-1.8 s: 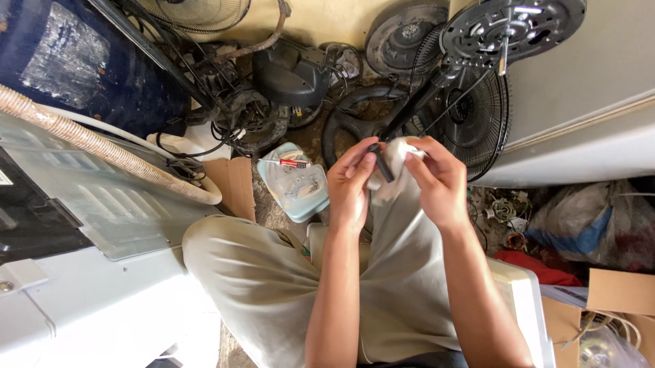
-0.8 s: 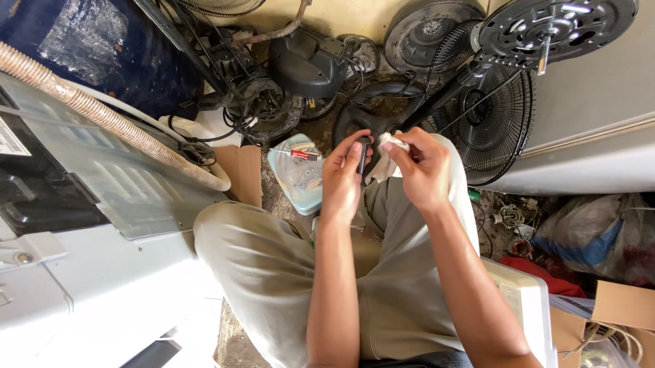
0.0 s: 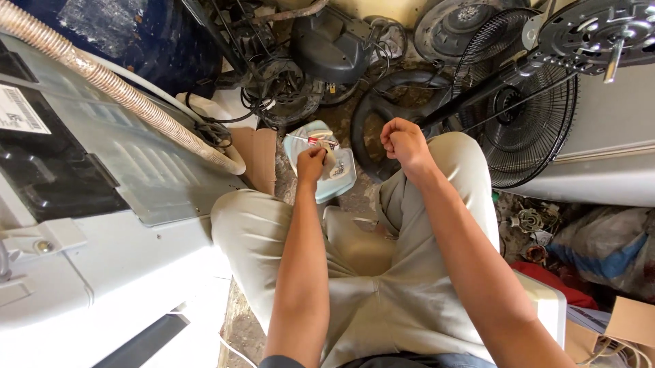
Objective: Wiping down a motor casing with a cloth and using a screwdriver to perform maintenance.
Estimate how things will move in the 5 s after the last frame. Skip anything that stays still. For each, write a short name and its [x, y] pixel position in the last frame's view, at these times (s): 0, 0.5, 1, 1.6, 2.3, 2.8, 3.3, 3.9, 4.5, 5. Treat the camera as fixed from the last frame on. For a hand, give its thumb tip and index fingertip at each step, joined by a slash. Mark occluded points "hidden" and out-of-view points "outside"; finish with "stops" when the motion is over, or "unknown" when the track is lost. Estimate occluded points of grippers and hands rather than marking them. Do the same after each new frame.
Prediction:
small black plastic knob: [332, 139] [371, 126] [398, 152] [387, 152] [279, 89] [284, 57] [294, 55] [298, 60] outside outside
white wiping cloth: [327, 156] [315, 169] stops
stars-and-stripes screwdriver: [311, 140] [311, 140] [311, 140] [311, 140] [314, 143] [313, 148] [311, 152] [367, 52] outside outside
left hand: [326, 150]/[325, 149] [370, 132]/[367, 118] [399, 159]/[393, 130] [387, 158]/[379, 135] [290, 89]/[285, 74] [293, 65]/[288, 50] [302, 59]/[301, 47] [306, 65]/[301, 57] outside outside
right hand: [394, 142]/[380, 136] [386, 126]/[388, 113] [404, 144]/[411, 139] [397, 156]/[402, 149] [329, 149]/[332, 147] [324, 154]/[326, 152] [314, 158]/[320, 149] [372, 67]/[380, 60] outside outside

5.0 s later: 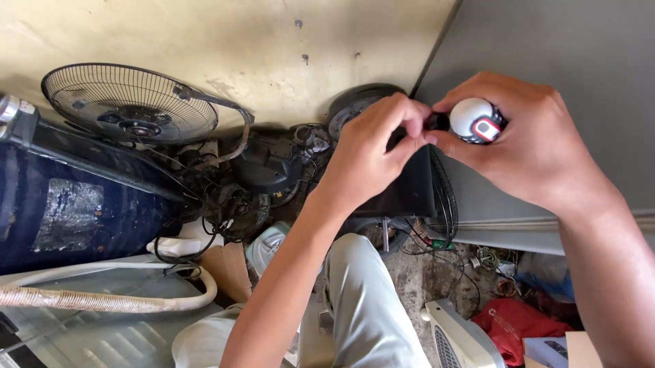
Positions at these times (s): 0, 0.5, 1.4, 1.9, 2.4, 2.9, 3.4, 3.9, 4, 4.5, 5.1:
small black plastic knob: [434, 122] [424, 110] [421, 129] [414, 134] [408, 140] [405, 144] [400, 138] [396, 145] stops
stars-and-stripes screwdriver: [475, 122] [478, 123] [468, 159] [462, 164] [440, 166] [438, 168] [428, 152] [517, 90] [531, 91] [426, 109] [422, 90]
left hand: [431, 140]/[409, 132] [396, 151]/[392, 103] [397, 147]/[390, 105] [401, 150]/[396, 108] [402, 151]/[397, 110] [404, 154]/[397, 111] [402, 152]/[395, 110] [402, 155]/[395, 130] [402, 158]/[393, 130] [402, 157]/[397, 139] [404, 153]/[398, 135]
right hand: [440, 141]/[442, 109] [438, 126]/[441, 92] [433, 156]/[430, 112] [428, 161]/[425, 123] [416, 164]/[412, 129] [434, 170]/[411, 132] [408, 154]/[405, 128] [533, 39]/[541, 26] [573, 22]/[579, 27] [412, 73]/[428, 77] [386, 77]/[393, 85]

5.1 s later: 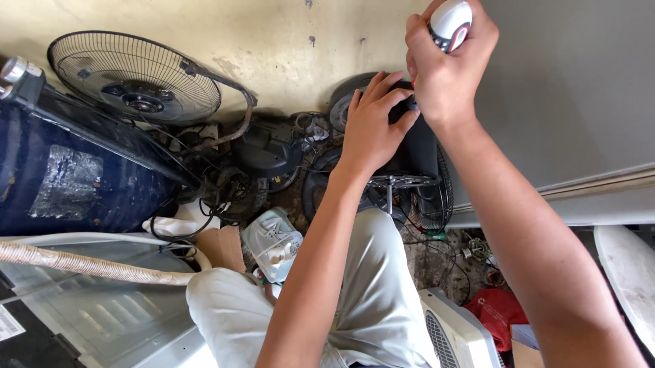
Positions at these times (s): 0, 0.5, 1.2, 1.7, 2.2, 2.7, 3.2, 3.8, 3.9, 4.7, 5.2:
stars-and-stripes screwdriver: [440, 43] [427, 54] [436, 57] [435, 70] [440, 71] [437, 69] [436, 71] [434, 67] stops
left hand: [416, 112]/[411, 97] [415, 108]/[414, 93] [416, 107]/[411, 95] [414, 108]/[410, 92] [413, 106]/[409, 89] [413, 104]/[411, 88] [411, 103]/[410, 87] [396, 123]/[391, 92] [379, 150]/[379, 123] [350, 182]/[349, 173] [332, 180]/[334, 164]
right hand: [413, 22]/[420, 28] [440, 10]/[427, 25] [430, 29]/outside [421, 40]/[440, 0] [436, 35]/[455, 8] [435, 32]/outside [425, 27]/[460, 2] [437, 35]/[452, 27] [427, 30]/[449, 27] [440, 35]/[442, 61] [451, 35]/[450, 55]

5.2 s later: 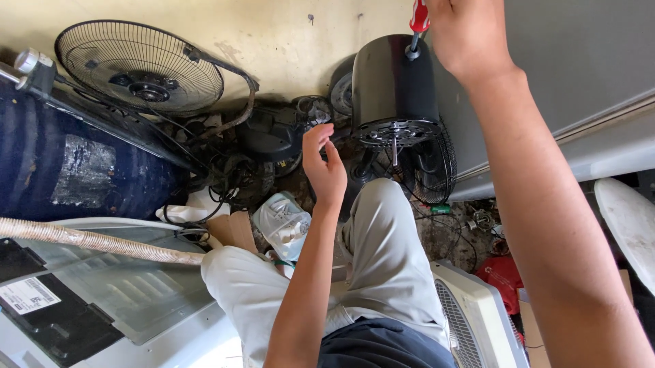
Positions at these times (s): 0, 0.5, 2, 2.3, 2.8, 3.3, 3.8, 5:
left hand: [332, 141]/[333, 124] [411, 60]/[409, 44] stops

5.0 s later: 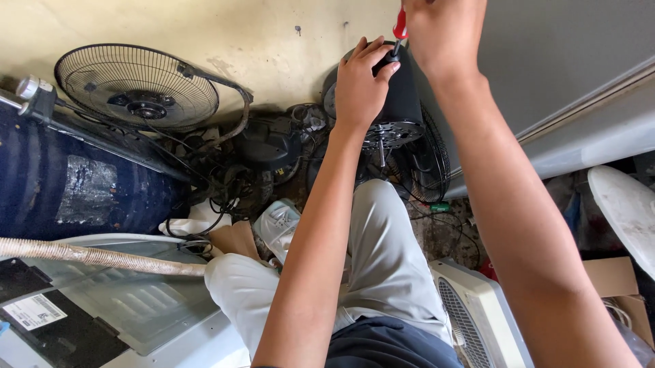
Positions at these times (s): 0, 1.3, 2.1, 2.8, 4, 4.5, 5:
small black plastic knob: [392, 59] [387, 57] [389, 55] [386, 57] hidden [379, 54] [382, 53]
stars-and-stripes screwdriver: [401, 24] [390, 23] [396, 17] hidden [431, 83] [425, 95] [461, 139]
left hand: [396, 66]/[394, 48] [394, 65]/[389, 49] [397, 63]/[389, 45] [390, 61]/[384, 50] [377, 53]/[368, 44] [381, 52]/[370, 45] [295, 139]/[297, 133]
right hand: outside outside [441, 16]/[440, 13] outside [414, 79]/[424, 73] [407, 88]/[415, 89] [454, 117]/[448, 127]

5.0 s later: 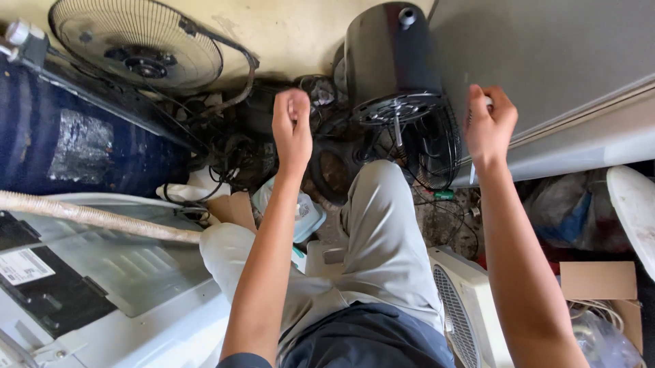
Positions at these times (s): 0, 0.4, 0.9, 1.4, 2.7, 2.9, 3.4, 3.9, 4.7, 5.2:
white wiping cloth: hidden [294, 211] [294, 211] [291, 216] [285, 182] [291, 178] [307, 148] [294, 161] [300, 161] [301, 163]
stars-and-stripes screwdriver: [479, 118] [356, 223] [278, 208] [294, 204] [299, 186] [307, 183] [308, 165] [310, 169] [314, 176] [315, 178]
clear plastic screw container: [304, 215] [304, 215] [281, 211] [300, 215] [301, 212] [306, 212] [255, 165] [258, 169] [270, 178] [271, 179]
left hand: [306, 102]/[308, 97] [277, 206]/[277, 206] [285, 220]/[282, 220] [299, 226]/[300, 220] [294, 225]/[275, 233] [290, 227]/[286, 226] [231, 189]/[231, 184] [233, 194]/[229, 196] [277, 172]/[283, 165] [284, 171]/[287, 172]
right hand: [475, 94]/[467, 104] [342, 213]/[349, 208] [271, 204]/[276, 201] [268, 223]/[273, 220] [292, 192]/[295, 187] [298, 190]/[300, 180] [291, 163]/[305, 167] [300, 166]/[301, 178] stops

